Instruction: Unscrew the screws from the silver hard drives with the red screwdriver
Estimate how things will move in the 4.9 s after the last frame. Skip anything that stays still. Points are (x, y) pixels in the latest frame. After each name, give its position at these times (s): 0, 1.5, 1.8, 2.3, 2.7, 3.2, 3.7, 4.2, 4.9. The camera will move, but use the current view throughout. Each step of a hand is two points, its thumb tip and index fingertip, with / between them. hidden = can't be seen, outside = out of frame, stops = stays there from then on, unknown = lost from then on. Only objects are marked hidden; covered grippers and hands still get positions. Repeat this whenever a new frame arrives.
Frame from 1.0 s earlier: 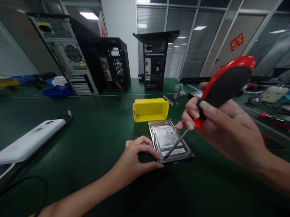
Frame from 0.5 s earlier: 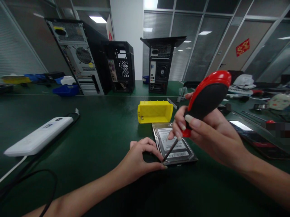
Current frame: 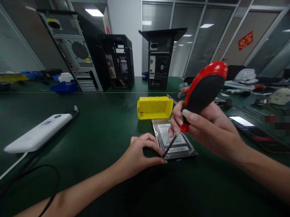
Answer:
red and black screwdriver: (195, 104) (198, 100) (200, 99) (199, 101) (195, 104) (187, 108) (176, 110) (193, 112) (200, 116)
right hand: (187, 118)/(184, 94) (190, 117)/(186, 88) (190, 117)/(186, 87) (185, 122)/(186, 95) (177, 126)/(183, 101) (176, 123)/(170, 94) (175, 97)/(157, 74) (216, 102)/(181, 84) (204, 87)/(178, 80)

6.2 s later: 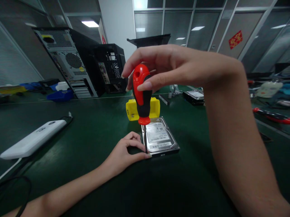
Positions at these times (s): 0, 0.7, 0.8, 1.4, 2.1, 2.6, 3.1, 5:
red and black screwdriver: (143, 105) (140, 106) (139, 106) (140, 107) (136, 107) (142, 107) (143, 106) (147, 106)
right hand: (146, 89)/(122, 79) (142, 91)/(121, 78) (142, 91)/(120, 78) (139, 93)/(123, 88) (126, 86)/(122, 93) (128, 102)/(133, 92) (121, 83)/(136, 93) (133, 76)/(143, 91)

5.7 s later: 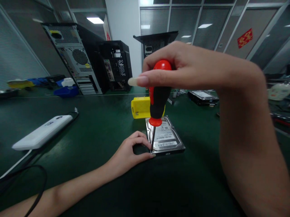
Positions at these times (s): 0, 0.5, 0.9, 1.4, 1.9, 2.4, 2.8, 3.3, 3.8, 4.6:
red and black screwdriver: (158, 103) (157, 102) (155, 103) (154, 103) (152, 100) (150, 100) (153, 102) (157, 101) (154, 102) (151, 104)
right hand: (142, 80)/(151, 92) (144, 87)/(142, 87) (149, 84)/(136, 84) (148, 71)/(133, 85) (146, 69)/(126, 71) (145, 79)/(132, 76) (142, 74)/(135, 83) (141, 72)/(146, 88) (141, 83)/(135, 84) (145, 93)/(131, 81)

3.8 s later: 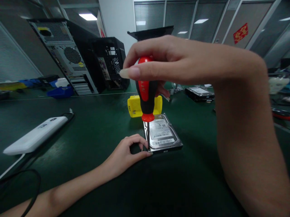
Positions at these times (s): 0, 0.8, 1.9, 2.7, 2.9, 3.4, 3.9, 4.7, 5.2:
red and black screwdriver: (147, 98) (144, 101) (142, 101) (148, 100) (143, 100) (142, 99) (143, 99) (138, 101) (142, 100)
right hand: (130, 78)/(126, 80) (135, 88)/(121, 76) (116, 79)/(123, 78) (123, 64)/(123, 81) (127, 78)/(121, 78) (132, 81)/(117, 76) (131, 78)/(117, 74) (119, 67)/(124, 90) (118, 69)/(125, 85)

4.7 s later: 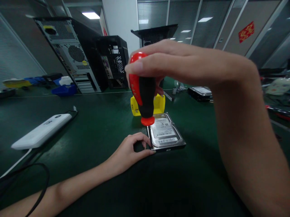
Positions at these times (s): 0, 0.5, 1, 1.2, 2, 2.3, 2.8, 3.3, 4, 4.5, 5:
red and black screwdriver: (145, 100) (148, 99) (147, 101) (147, 102) (148, 101) (153, 100) (147, 102) (149, 99) stops
right hand: (129, 66)/(131, 89) (128, 68)/(132, 84) (128, 79)/(127, 86) (133, 61)/(119, 83) (129, 77)/(127, 87) (122, 74)/(146, 88) (130, 77)/(126, 85) (127, 76)/(129, 84) (126, 78)/(119, 76) (128, 83)/(128, 83) (122, 90)/(135, 84)

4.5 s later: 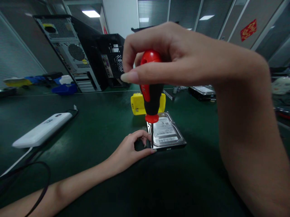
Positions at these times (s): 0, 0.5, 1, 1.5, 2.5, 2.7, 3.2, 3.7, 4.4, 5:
red and black screwdriver: (152, 97) (150, 97) (150, 96) (147, 95) (149, 96) (141, 96) (140, 95) (139, 96) (137, 96) (137, 94)
right hand: (128, 79)/(128, 81) (122, 87)/(135, 82) (121, 66)/(136, 74) (126, 73)/(134, 79) (138, 62)/(126, 59) (120, 59)/(116, 73) (119, 56)/(115, 59) (112, 67)/(116, 69) (119, 58)/(118, 71) (121, 51)/(122, 71)

